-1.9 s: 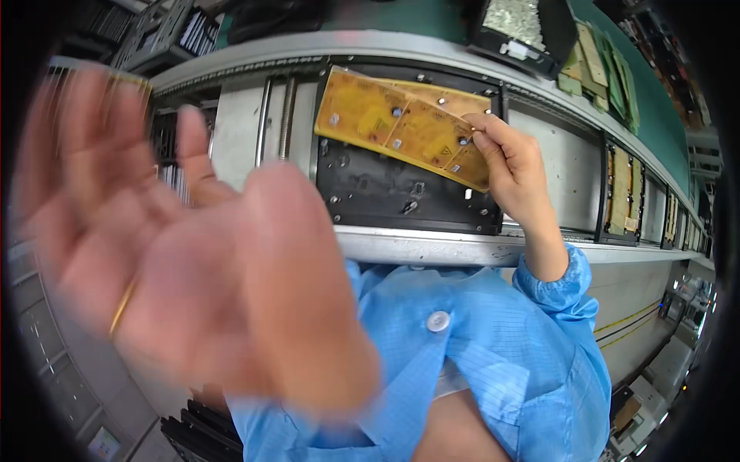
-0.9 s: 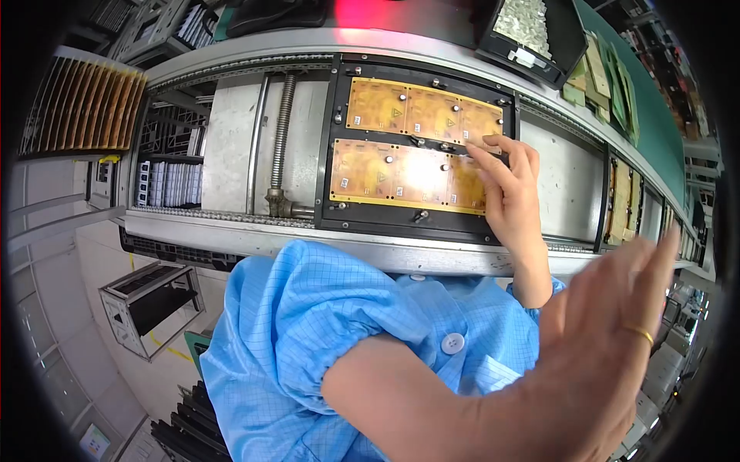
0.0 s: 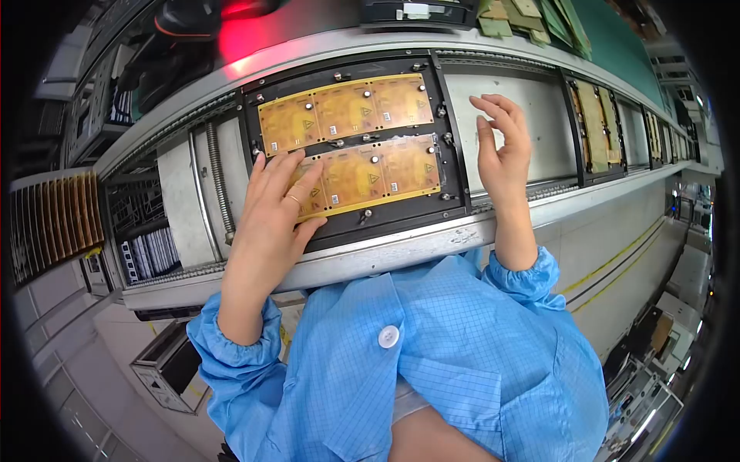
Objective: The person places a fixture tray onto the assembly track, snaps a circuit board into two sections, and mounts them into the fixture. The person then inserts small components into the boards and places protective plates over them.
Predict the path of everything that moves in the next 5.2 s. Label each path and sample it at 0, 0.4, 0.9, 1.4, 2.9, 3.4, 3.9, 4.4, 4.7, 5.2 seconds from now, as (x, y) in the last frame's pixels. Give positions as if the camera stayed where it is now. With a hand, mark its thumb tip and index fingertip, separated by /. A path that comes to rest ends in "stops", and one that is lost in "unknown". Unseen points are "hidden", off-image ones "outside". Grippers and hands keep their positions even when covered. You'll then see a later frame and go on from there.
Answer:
left hand: (315, 221)/(322, 162) (307, 226)/(316, 177) (293, 304)/(294, 302) (281, 305)/(281, 304) (332, 158)/(313, 108) (253, 151)/(258, 139) (287, 136)/(278, 102) (305, 144)/(288, 109) (307, 139)/(302, 110) (262, 109)/(247, 104)
right hand: (485, 119)/(475, 99) (529, 146)/(529, 128) (486, 250)/(472, 250) (492, 258)/(480, 256) (461, 167)/(459, 161) (460, 188)/(463, 157) (479, 165)/(464, 149) (481, 154)/(459, 143) (483, 145)/(481, 124) (428, 75)/(429, 60)

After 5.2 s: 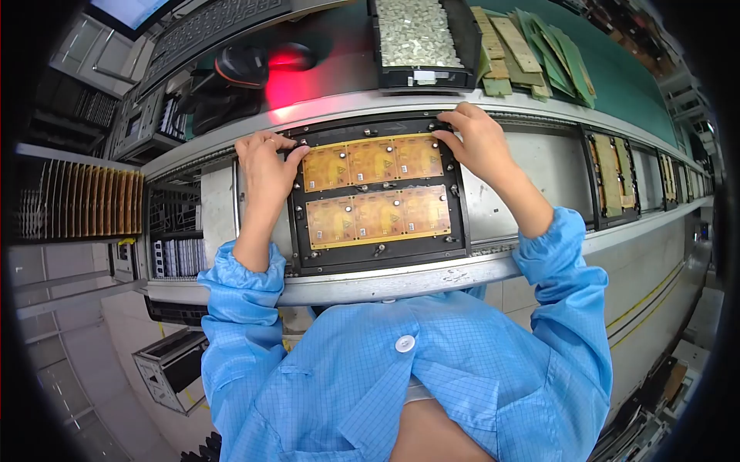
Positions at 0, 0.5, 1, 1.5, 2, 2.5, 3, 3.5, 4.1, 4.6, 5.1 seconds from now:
left hand: (301, 151)/(289, 144) (307, 145)/(297, 152) (306, 193)/(304, 180) (299, 197)/(291, 181) (302, 188)/(302, 179) (351, 190)/(356, 179) (354, 181)/(365, 174) (310, 221)/(308, 200) (317, 211)/(315, 206) (318, 258)/(316, 246) (318, 245)/(327, 240)
right hand: (441, 133)/(443, 119) (432, 133)/(443, 136) (377, 140)/(396, 128) (368, 143)/(387, 139) (391, 191)/(399, 179) (391, 196)/(412, 194) (405, 199)/(418, 196) (383, 264)/(383, 244) (380, 235)/(388, 236) (492, 207)/(493, 202) (467, 240)/(471, 228)

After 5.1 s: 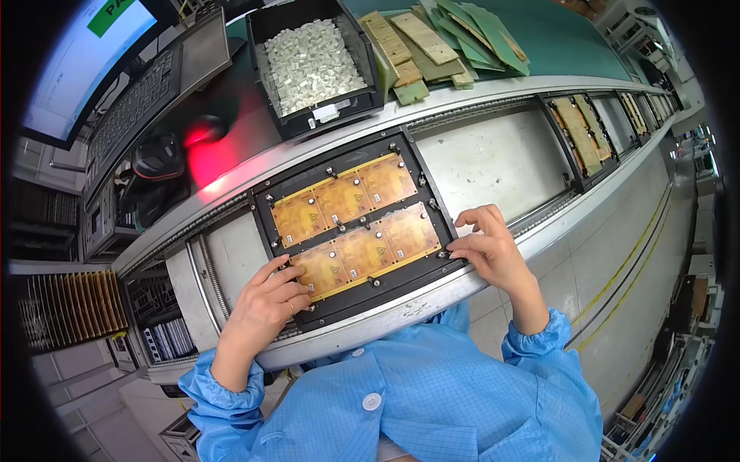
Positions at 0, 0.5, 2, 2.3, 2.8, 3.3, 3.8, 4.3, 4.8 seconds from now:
black fixture tray: (354, 228) (354, 228) (354, 228) (332, 232) (310, 241) (315, 245) stops
yellow circuit board: (364, 253) (364, 253) (364, 253) (341, 260) (320, 271) stops
yellow circuit board: (342, 199) (342, 199) (342, 199) (320, 205) (312, 211) (306, 216) stops
left hand: (300, 307)/(308, 300) (294, 309)/(311, 301) (272, 288)/(267, 269) (263, 208)/(260, 181) (312, 84)/(315, 72) (310, 80)/(307, 73) (301, 268)/(303, 259) (256, 243)/(268, 240) (232, 239)/(246, 232)
right hand: (454, 256)/(454, 244) (446, 236)/(434, 229) (431, 172)/(424, 155) (409, 180)/(405, 151) (385, 147)/(377, 137) (393, 139)/(385, 135) (383, 145)/(374, 139) (324, 268)/(309, 259) (326, 260)/(315, 256)

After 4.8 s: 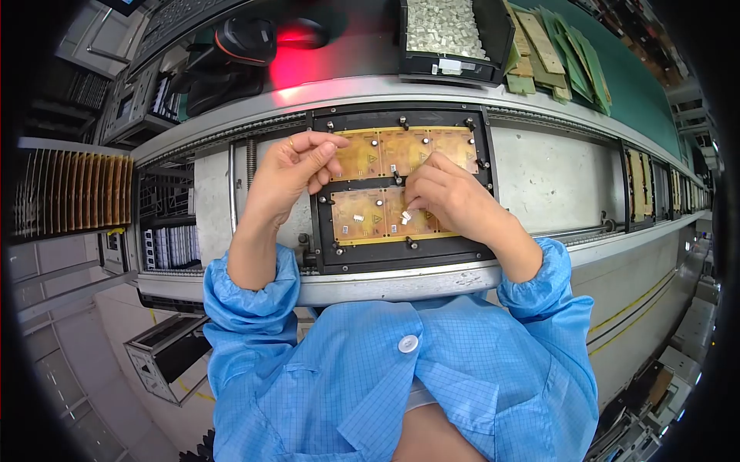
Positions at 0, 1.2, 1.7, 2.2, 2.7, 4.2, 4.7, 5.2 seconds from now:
small white connector: (342, 142) (359, 129) (365, 130) stops
small white connector: (357, 217) (357, 217) (357, 217) (369, 218) (353, 169) (348, 169) (371, 187) (377, 185)
small white connector: hidden (459, 220) (459, 220) (452, 216) (486, 128) hidden hidden (464, 127)
small white connector: (406, 215) (406, 215) (406, 215) (406, 215) (406, 215) (406, 215) (426, 212) (504, 156)
left hand: (330, 146)/(345, 144) (360, 134)/(366, 122) (361, 138)/(370, 128) (378, 220)/(379, 208) (360, 171)/(366, 160) (347, 169)/(356, 159) (367, 192)/(370, 181) (375, 192)/(382, 182)
right hand: (421, 205)/(414, 196) (474, 156)/(472, 150) (467, 184)/(467, 174) (461, 218)/(466, 206) (495, 128)/(488, 123) (447, 184)/(437, 174) (436, 210)/(428, 206) (510, 161)/(507, 154)

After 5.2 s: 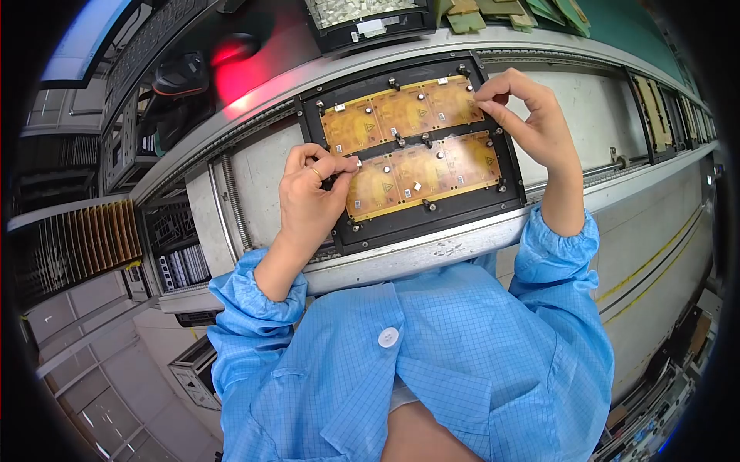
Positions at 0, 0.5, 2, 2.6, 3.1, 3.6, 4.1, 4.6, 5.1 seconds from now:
small white connector: (358, 163) (368, 161) (412, 149) stops
small white connector: (476, 100) (493, 96) (471, 133) (494, 131) (494, 131) (494, 131) (494, 131) hidden hidden
small white connector: (417, 186) (417, 186) (389, 118) (405, 99) (419, 85) (426, 84) (435, 84) (444, 83) (444, 83)
left hand: (349, 171)/(352, 161) (352, 172)/(357, 162) (385, 122)/(384, 116) (404, 88)/(410, 88) (414, 86)/(418, 77) (420, 85)/(422, 80) (433, 71)/(432, 63) (357, 5)/(352, 7) (475, 111)/(472, 93)
right hand: (486, 105)/(480, 98) (498, 98)/(490, 91) (480, 135)/(474, 128) (500, 109)/(499, 97) (501, 108)/(501, 99) (502, 108)/(501, 102) (502, 107)/(502, 104) (499, 106)/(501, 103) (481, 123)/(475, 93)

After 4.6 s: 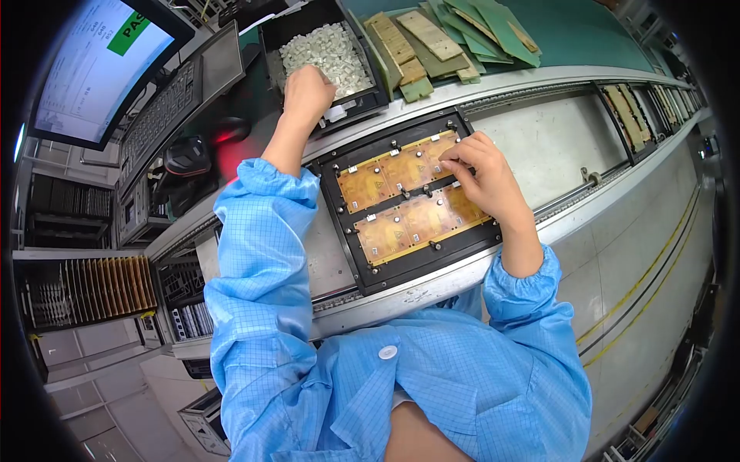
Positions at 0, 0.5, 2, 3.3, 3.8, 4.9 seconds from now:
small white connector: hidden (426, 176) (423, 197) (434, 192) stops
beige protective plate: (429, 35) (429, 35) (429, 35) (432, 60) (478, 144) (453, 151)
left hand: (327, 85)/(323, 87) (421, 175)/(421, 158) (271, 218)/(279, 213) (281, 227)/(285, 221) stops
right hand: (450, 163)/(450, 160) (430, 184)/(419, 160) (431, 197)/(424, 195) (440, 83)/(446, 70) (486, 183)/(492, 164) (384, 80)/(399, 75)

